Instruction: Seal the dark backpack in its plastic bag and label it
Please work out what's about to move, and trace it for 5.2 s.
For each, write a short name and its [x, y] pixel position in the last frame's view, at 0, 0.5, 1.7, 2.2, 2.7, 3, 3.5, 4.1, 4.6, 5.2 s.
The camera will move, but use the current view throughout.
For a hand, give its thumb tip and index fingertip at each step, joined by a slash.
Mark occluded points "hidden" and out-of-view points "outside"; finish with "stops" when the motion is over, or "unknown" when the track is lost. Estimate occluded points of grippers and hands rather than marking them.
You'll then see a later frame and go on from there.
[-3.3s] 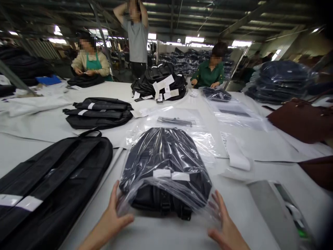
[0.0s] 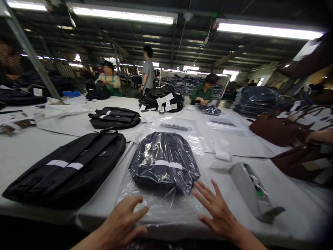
clear plastic bag: [163, 175] [163, 171] [164, 169] [165, 170] [165, 174] [165, 173] [165, 174] [163, 169] [163, 167] [164, 162]
left hand: [146, 215]/[152, 201] [161, 191]/[171, 188] [163, 201]/[170, 201] [158, 198]/[170, 200] [157, 199]/[170, 201] [158, 200]/[169, 202] [158, 200]/[170, 202] [156, 200]/[166, 201] [131, 208]/[140, 200] [141, 170]/[140, 182]
right hand: [196, 210]/[191, 187] [175, 197]/[170, 179] [178, 194]/[171, 180] [176, 193]/[170, 178] [187, 214]/[183, 214] [186, 202]/[180, 204] [183, 204]/[179, 204] [179, 187]/[173, 185] [180, 185]/[176, 184] [180, 173]/[179, 179]

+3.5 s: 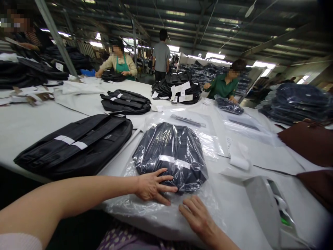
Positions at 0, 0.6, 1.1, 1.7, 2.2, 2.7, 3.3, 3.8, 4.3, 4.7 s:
clear plastic bag: [169, 172] [167, 168] [168, 164] [169, 159] [169, 156] stops
left hand: [156, 198]/[169, 204] [154, 199]/[165, 203] [126, 202]/[137, 196] [142, 163]/[139, 176] [140, 158]/[132, 166] [178, 192]/[187, 180] [172, 185]/[187, 176] [173, 186]/[188, 175] [173, 186]/[188, 179] [173, 184]/[188, 178]
right hand: [184, 211]/[179, 209] [182, 191]/[176, 188] [183, 189]/[179, 187] [186, 175]/[183, 182] [183, 168]/[183, 178] [184, 169]/[184, 178] [226, 226]/[219, 187] [220, 181]/[215, 186] [223, 183]/[221, 185] [195, 185]/[190, 172]

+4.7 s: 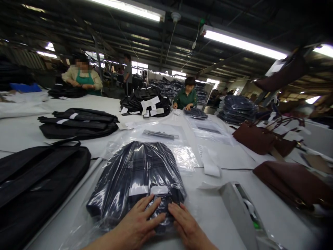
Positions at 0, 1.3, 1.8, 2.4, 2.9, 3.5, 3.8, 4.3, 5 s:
piece of clear tape: hidden outside outside [206, 227] [160, 194] [166, 180] [164, 206] [157, 193] [157, 197]
right hand: [175, 220]/[167, 205] outside outside [209, 227]/[210, 238] [163, 203]/[165, 202] [167, 181]/[167, 186] [169, 209]/[167, 217] [161, 205]/[163, 196] [161, 191]/[163, 188]

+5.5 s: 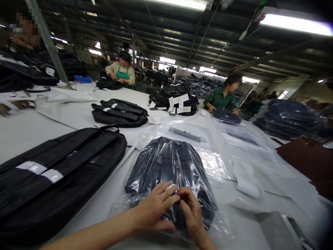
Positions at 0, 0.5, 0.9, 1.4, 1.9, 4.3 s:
left hand: [172, 226]/[178, 198] [140, 196]/[139, 200] [159, 241]/[168, 233] [148, 233]/[168, 215] [154, 226]/[171, 218] unknown
right hand: [183, 200]/[180, 196] [168, 207]/[168, 202] [168, 205]/[168, 202] [172, 202]/[169, 202] [173, 202]/[170, 203] outside

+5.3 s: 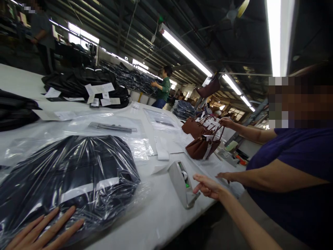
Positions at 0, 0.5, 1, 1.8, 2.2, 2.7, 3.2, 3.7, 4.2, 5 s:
dark backpack: hidden hidden [68, 191] hidden hidden [75, 191] [70, 193] [75, 190] [71, 190] [69, 191]
clear plastic bag: hidden hidden [67, 198] hidden hidden [73, 198] [68, 198] [74, 195] [70, 194] [68, 195]
piece of clear tape: [194, 181] [190, 176] [156, 188] [191, 195] [172, 198] [63, 210] [53, 221] [65, 212] [63, 212] hidden
right hand: [194, 176]/[198, 179] [191, 176]/[193, 178] [163, 193]/[166, 195] [201, 192]/[200, 195] [184, 209]/[173, 194] [92, 229]/[64, 221] [90, 223]/[48, 240] [95, 212]/[60, 223] [94, 214]/[59, 223] [60, 219]/[59, 222]

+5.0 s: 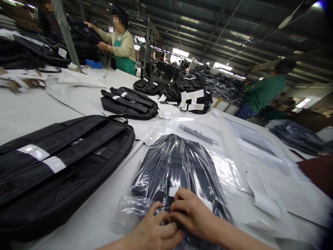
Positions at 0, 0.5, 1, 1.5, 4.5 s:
dark backpack: [178, 186] [177, 182] [178, 184] [183, 187] [170, 172]
clear plastic bag: [177, 190] [176, 186] [177, 188] [182, 190] [171, 169]
left hand: [179, 236]/[184, 234] [180, 230]/[181, 231] [166, 243]/[176, 221] [149, 213]/[159, 196] unknown
right hand: [174, 211]/[172, 213] [182, 181]/[182, 181] [165, 194]/[163, 175] [227, 176]/[217, 161] [284, 199]/[285, 196]

